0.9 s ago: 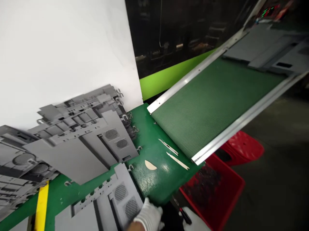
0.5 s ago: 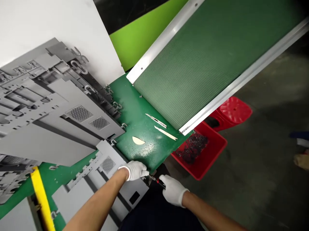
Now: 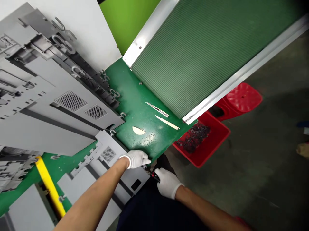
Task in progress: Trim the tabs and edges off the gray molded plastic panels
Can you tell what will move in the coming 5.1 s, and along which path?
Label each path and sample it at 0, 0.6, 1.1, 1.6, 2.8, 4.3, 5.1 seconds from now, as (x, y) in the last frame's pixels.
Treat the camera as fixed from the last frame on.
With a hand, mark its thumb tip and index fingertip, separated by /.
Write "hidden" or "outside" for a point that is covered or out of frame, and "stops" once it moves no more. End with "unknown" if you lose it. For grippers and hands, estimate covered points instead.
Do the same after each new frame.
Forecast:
gray molded plastic panel: (104, 183) (104, 183) (99, 185) (96, 187) (104, 189) (102, 191) (98, 193)
black and red cutting pliers: (153, 175) (153, 173) (151, 173) (155, 168) (129, 151) (125, 146) (135, 146)
left hand: (151, 162)/(142, 165) (151, 162)/(143, 165) (151, 163)/(142, 164) (148, 165)/(145, 163) (124, 137)/(120, 141) (125, 137)/(119, 141) (126, 132)/(126, 137)
right hand: (160, 183)/(158, 179) (153, 177)/(158, 177) (154, 178)/(156, 177) (157, 172)/(160, 172) (126, 152)/(135, 157) (121, 148)/(131, 152) (133, 148)/(139, 156)

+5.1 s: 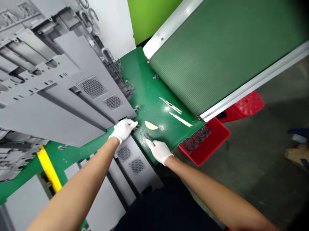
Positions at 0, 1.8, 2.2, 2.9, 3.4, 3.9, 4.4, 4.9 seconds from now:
gray molded plastic panel: (116, 183) (115, 186) (114, 188) (121, 184) (122, 184) (121, 186) (121, 186) (115, 181)
black and red cutting pliers: (148, 139) (164, 159) (160, 159) (158, 157) (158, 156) (158, 157) (156, 155) (175, 158)
left hand: (143, 124)/(140, 129) (88, 195)/(84, 205) (156, 151)/(150, 156) (156, 149)/(151, 154) (157, 149)/(151, 154) (156, 149)/(151, 154) (155, 149)/(151, 154) (181, 142)/(179, 133)
right hand: (148, 140)/(151, 150) (164, 160)/(171, 165) (159, 161)/(165, 163) (157, 160)/(165, 162) (157, 160)/(164, 161) (156, 159)/(163, 161) (155, 158)/(162, 160) (171, 154)/(173, 164)

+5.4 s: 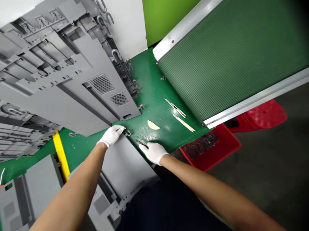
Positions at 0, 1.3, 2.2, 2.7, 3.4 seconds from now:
gray molded plastic panel: (116, 176) (111, 177) (107, 179) stops
black and red cutting pliers: (142, 144) (134, 144) (130, 144) stops
left hand: (125, 129)/(125, 131) (131, 136)/(124, 137) (128, 136)/(121, 138) (128, 136)/(121, 138) (129, 135)/(125, 137)
right hand: (141, 146)/(147, 152) (130, 145)/(137, 151) (126, 146)/(134, 151) stops

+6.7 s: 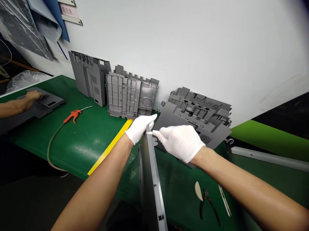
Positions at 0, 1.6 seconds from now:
cream-handled trimming knife: (154, 133) (171, 132)
left hand: (159, 114)/(148, 126) (156, 131)/(154, 125)
right hand: (154, 134)/(166, 139) (175, 127)/(179, 142)

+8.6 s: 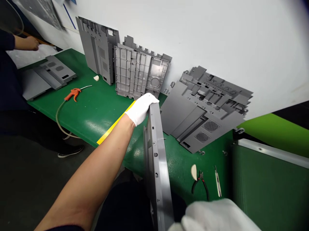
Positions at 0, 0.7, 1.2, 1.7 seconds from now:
gray molded plastic panel: (158, 170) (154, 159) stops
left hand: (158, 101)/(152, 102) (155, 91)/(152, 99) (152, 90)/(153, 97) (152, 91)/(153, 98)

